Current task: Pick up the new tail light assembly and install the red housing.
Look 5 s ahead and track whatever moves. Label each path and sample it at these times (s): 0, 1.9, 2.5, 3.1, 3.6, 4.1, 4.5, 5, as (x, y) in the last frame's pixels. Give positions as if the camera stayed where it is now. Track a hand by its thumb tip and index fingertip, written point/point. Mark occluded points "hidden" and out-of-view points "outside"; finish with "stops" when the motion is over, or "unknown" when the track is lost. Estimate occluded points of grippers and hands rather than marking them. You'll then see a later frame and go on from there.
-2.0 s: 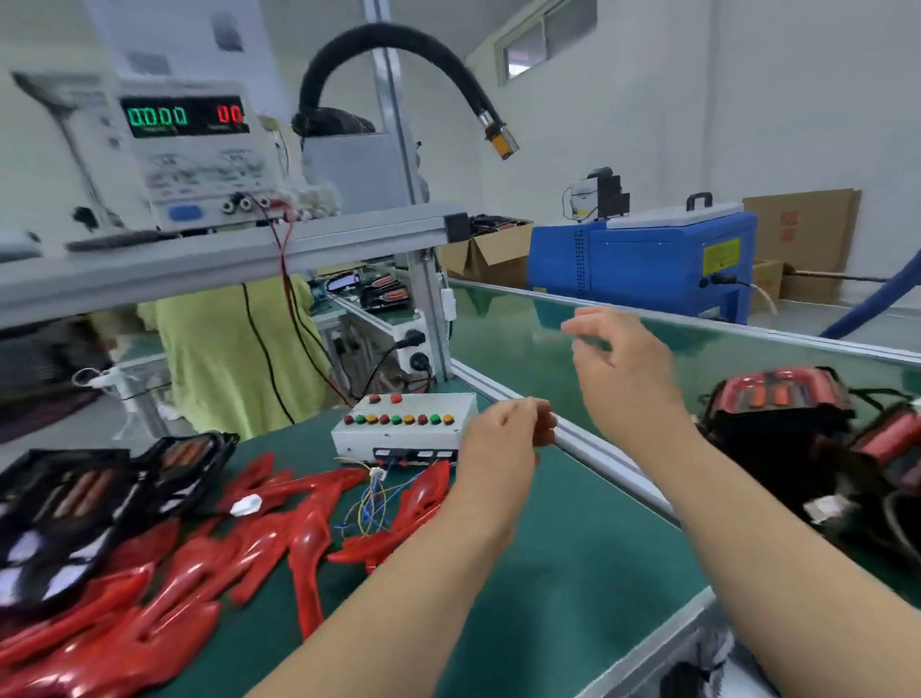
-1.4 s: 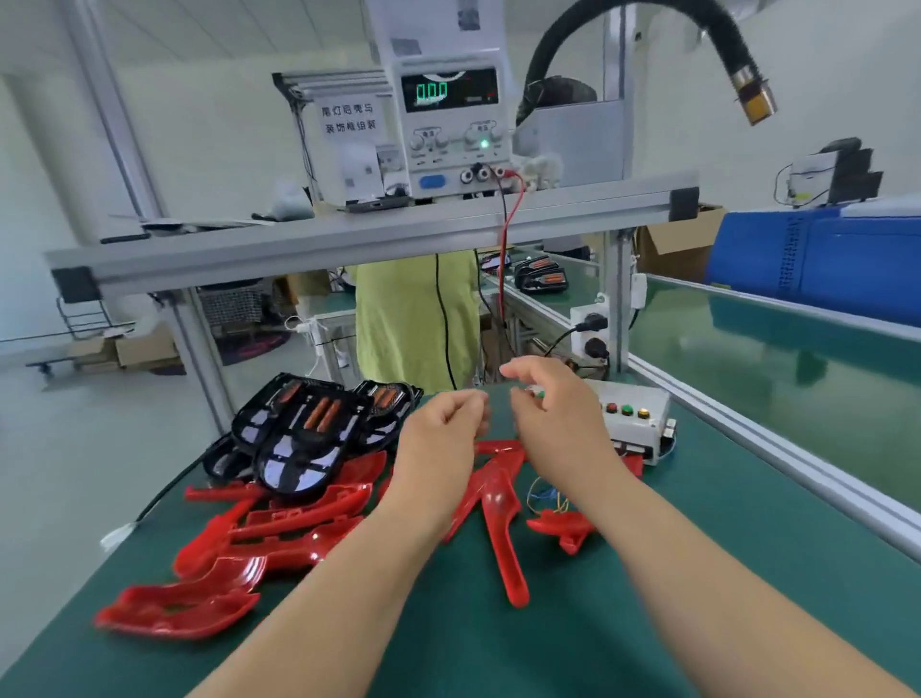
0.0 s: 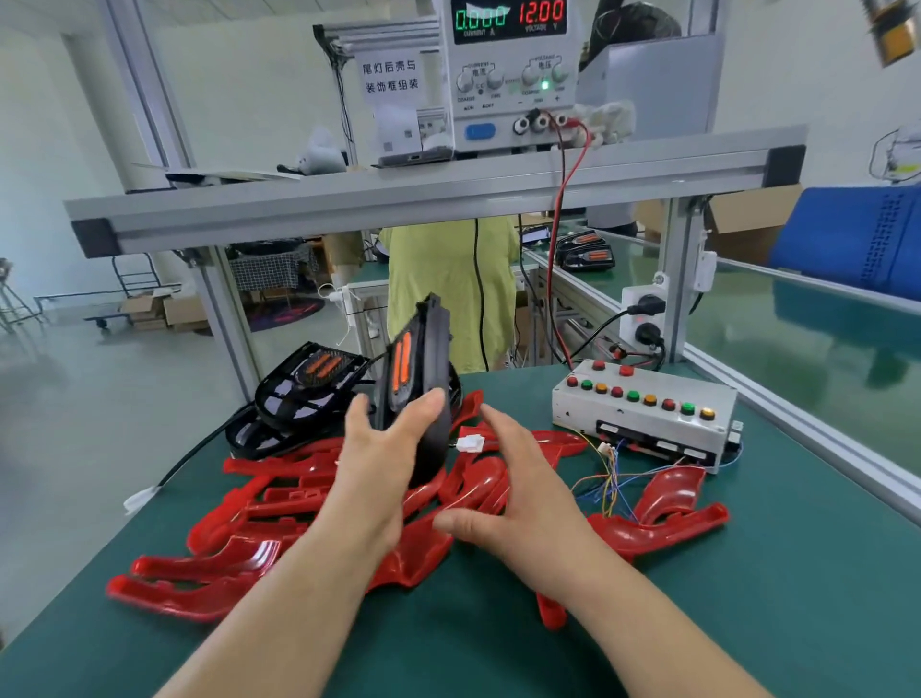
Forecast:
black tail light assembly: (413, 389) (569, 366) (584, 362) (558, 379) (515, 437) (515, 445) (520, 437) (583, 373)
red plastic housing piece: (547, 597) (547, 597) (547, 597) (547, 597) (547, 597) (547, 597) (547, 597) (539, 491)
left hand: (456, 393)/(395, 380) (480, 436)/(486, 434) (488, 390)/(502, 396) (408, 305)/(424, 329) (446, 489)/(439, 506) (455, 513)/(446, 565) (433, 545)/(415, 552) (671, 561)/(651, 494)
right hand: (429, 518)/(476, 401) (656, 363)/(550, 342) (641, 372)/(527, 373) (623, 364)/(547, 359) (598, 386)/(526, 397) (590, 397)/(530, 417) (593, 400)/(535, 414) (675, 360)/(616, 356)

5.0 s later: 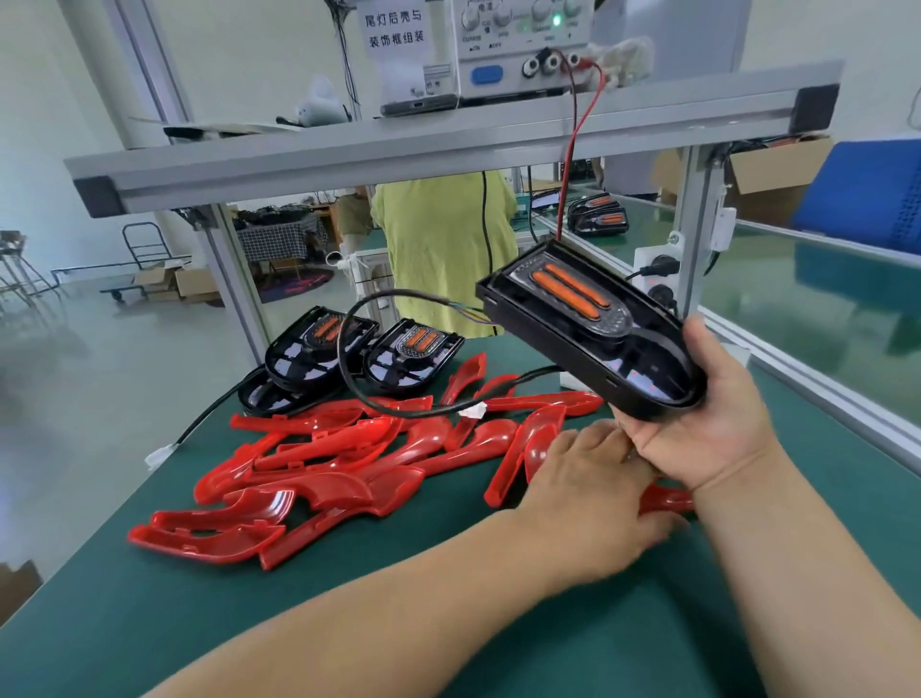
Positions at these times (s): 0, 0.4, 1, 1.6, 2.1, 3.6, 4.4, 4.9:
black tail light assembly: (590, 328) (579, 336) (563, 343) (610, 318) (580, 348) (531, 402) (519, 392) (512, 399)
red plastic housing piece: (655, 499) (629, 507) (597, 515) (597, 515) (596, 535) (415, 371) (504, 415) (520, 427)
red plastic housing piece: (544, 446) (540, 437) (520, 474) (509, 497) (498, 518) stops
left hand: (674, 513)/(657, 450) (587, 518)/(608, 479) (566, 460)/(552, 445) (620, 419)/(628, 424) (528, 514)/(534, 498) (427, 355)/(429, 363) (465, 377)/(412, 357) (474, 444)/(488, 410)
right hand: (686, 314)/(625, 310) (671, 316)/(611, 316) (656, 320)/(592, 319) (709, 310)/(649, 307) (674, 317)/(601, 318) (597, 355)/(546, 367) (538, 424)/(523, 384) (592, 352)/(535, 377)

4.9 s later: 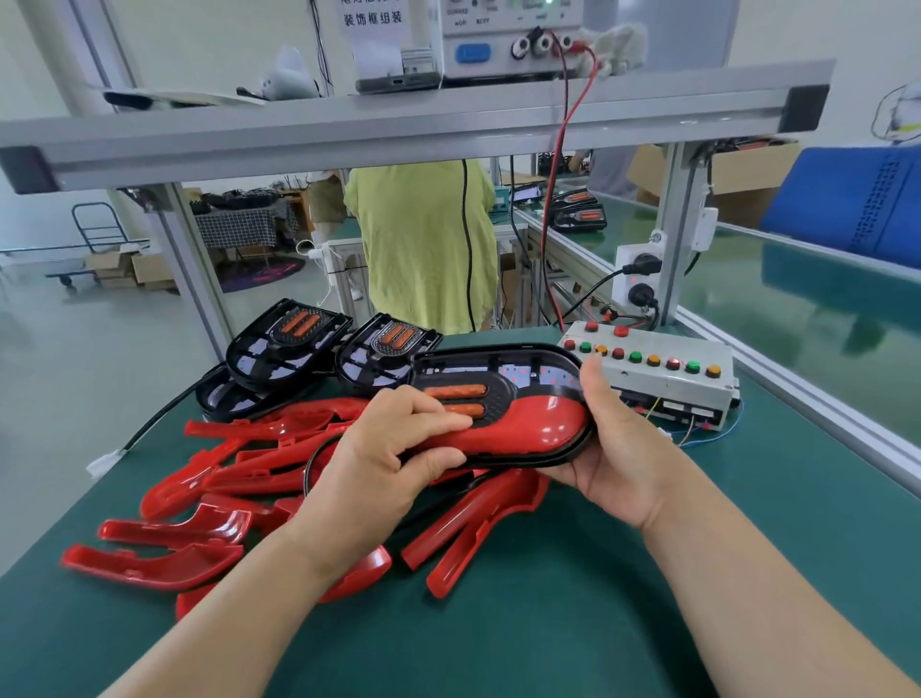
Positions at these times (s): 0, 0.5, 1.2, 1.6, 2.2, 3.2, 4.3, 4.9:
left hand: (456, 454)/(471, 417) (455, 458)/(481, 425) (461, 459)/(486, 425) (456, 457)/(483, 423) (472, 457)/(491, 423) (464, 471)/(490, 436) (441, 418)/(463, 420) (430, 410)/(458, 416)
right hand: (582, 356)/(521, 382) (587, 355)/(526, 372) (573, 364)/(523, 380) (581, 357)/(530, 375) (588, 357)/(536, 375) (523, 414)/(514, 393) (546, 404)/(526, 388) (547, 415)/(519, 386)

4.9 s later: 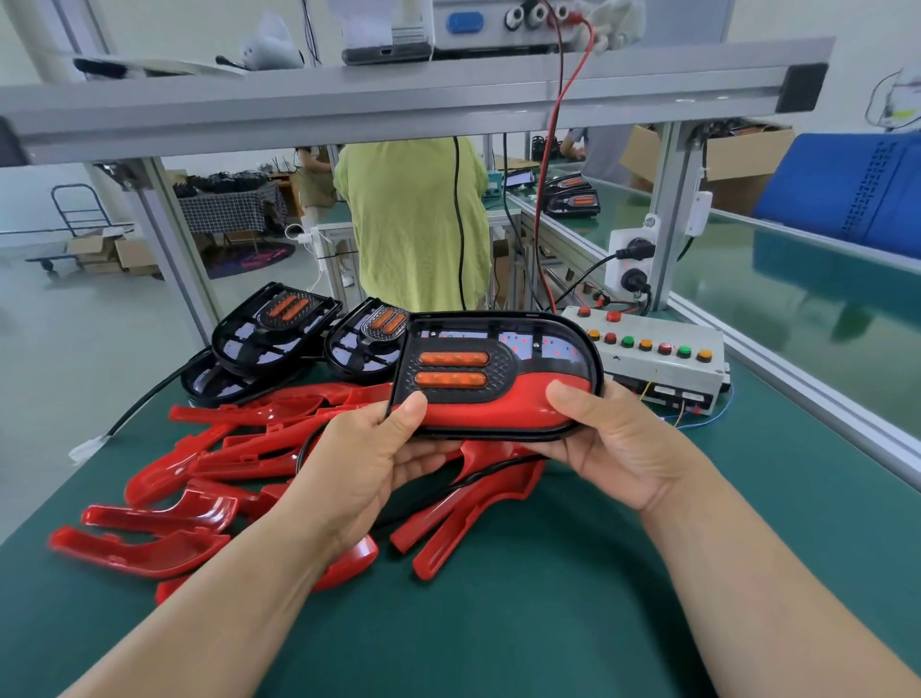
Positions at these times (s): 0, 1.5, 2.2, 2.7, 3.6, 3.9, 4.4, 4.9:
black tail light assembly: (492, 376) (519, 381) (543, 369) (535, 368) (499, 395) (473, 418) (469, 417) (465, 427)
red plastic housing piece: (499, 410) (530, 406) (553, 385) (548, 386) (515, 422) (491, 445) (489, 446) (485, 456)
red plastic housing piece: hidden hidden (340, 394) (344, 398) (312, 373) (392, 355) (479, 358) (481, 366)
red plastic housing piece: (343, 566) (301, 522) (417, 470) (421, 560) stops
left hand: (420, 393)/(449, 400) (374, 488)/(356, 478) (401, 496)/(400, 469) (387, 415)/(403, 410) (294, 383)/(313, 354) (370, 356)/(394, 330) (458, 354)/(480, 323) (455, 366)/(474, 329)
right hand: (538, 397)/(511, 370) (575, 356)/(549, 358) (600, 350)/(588, 360) (594, 355)/(582, 361) (579, 345)/(531, 362) (554, 356)/(503, 364) (562, 343)/(500, 368) (558, 344)/(500, 370)

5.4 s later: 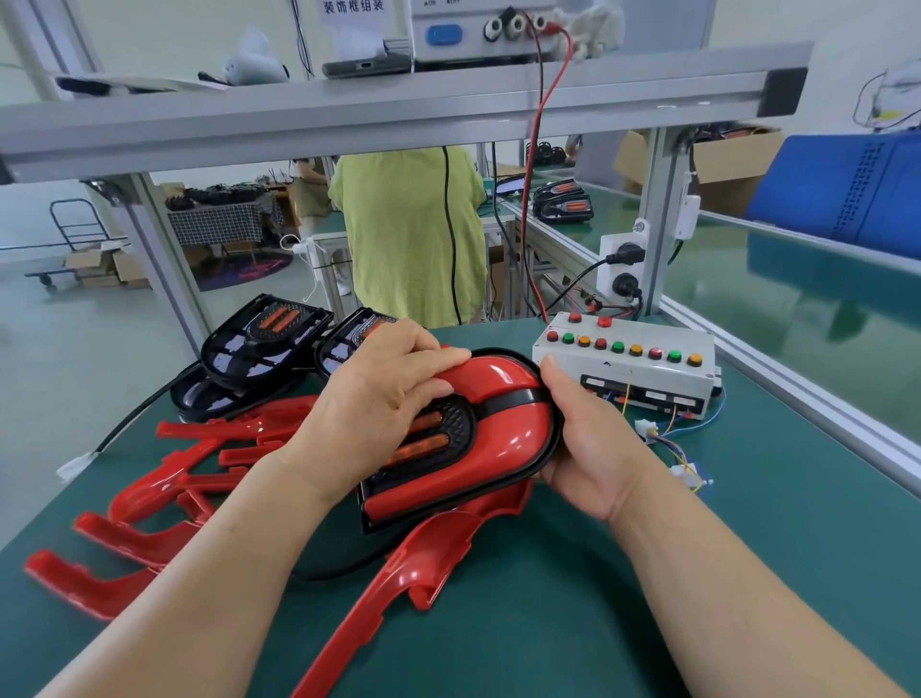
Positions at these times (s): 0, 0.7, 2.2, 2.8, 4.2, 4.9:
black tail light assembly: (455, 438) (456, 443) (457, 459) (465, 467) stops
red plastic housing piece: (475, 466) (479, 470) (479, 482) (490, 490) stops
red plastic housing piece: (469, 379) (473, 383) (471, 391) (480, 394) (481, 402) (481, 406)
left hand: (443, 382)/(464, 345) (449, 389)/(468, 350) (446, 393)/(467, 358) (458, 395)/(478, 361) (459, 410)/(480, 376) (461, 411)/(484, 377)
right hand: (543, 351)/(490, 379) (540, 355)/(495, 385) (536, 371)/(496, 392) (537, 365)/(504, 393) (502, 388)/(486, 402) (500, 401)/(487, 399)

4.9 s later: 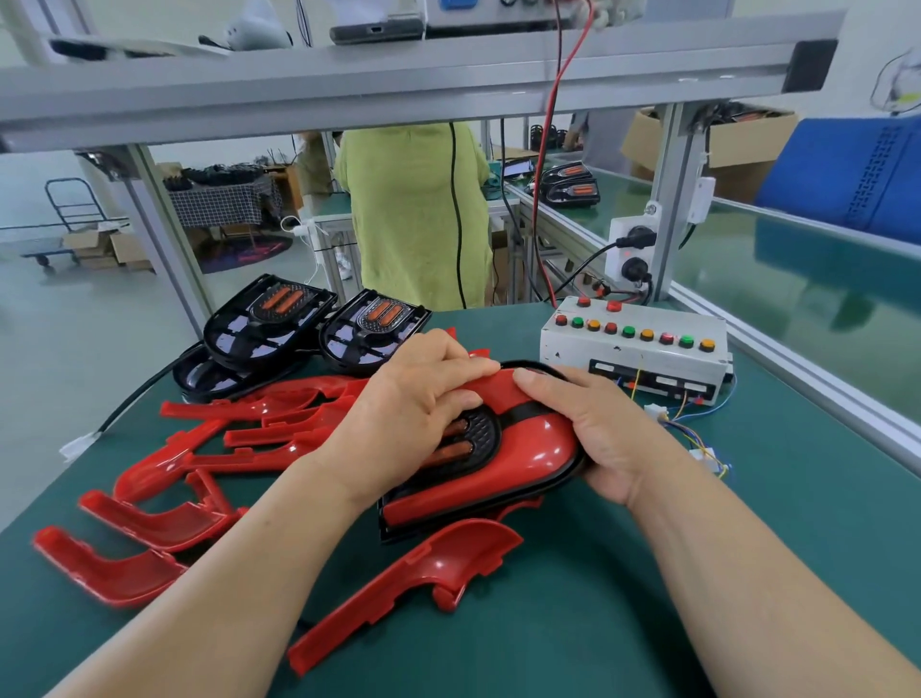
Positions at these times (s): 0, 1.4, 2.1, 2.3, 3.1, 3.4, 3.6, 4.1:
black tail light assembly: (475, 448) (489, 428) (488, 425) (488, 426) (484, 423) (482, 412) (484, 418) (482, 427)
red plastic housing piece: (495, 474) (504, 461) (502, 465) (503, 466) (500, 462) (503, 451) (512, 453) (500, 460)
red plastic housing piece: (492, 389) (482, 378) (488, 374) (488, 375) (486, 374) (485, 366) (513, 373) (499, 377)
left hand: (471, 393)/(495, 359) (420, 372)/(458, 382) (419, 352)/(455, 358) (428, 357)/(449, 358) (431, 359)/(436, 357) (460, 383)/(438, 326) (546, 403)/(519, 332) (482, 335)/(493, 341)
right hand: (513, 383)/(498, 381) (526, 383)/(515, 365) (534, 378)/(514, 358) (532, 370)/(512, 364) (537, 372)/(513, 365) (538, 357)/(518, 362) (556, 328)/(519, 362) (559, 329)/(521, 360)

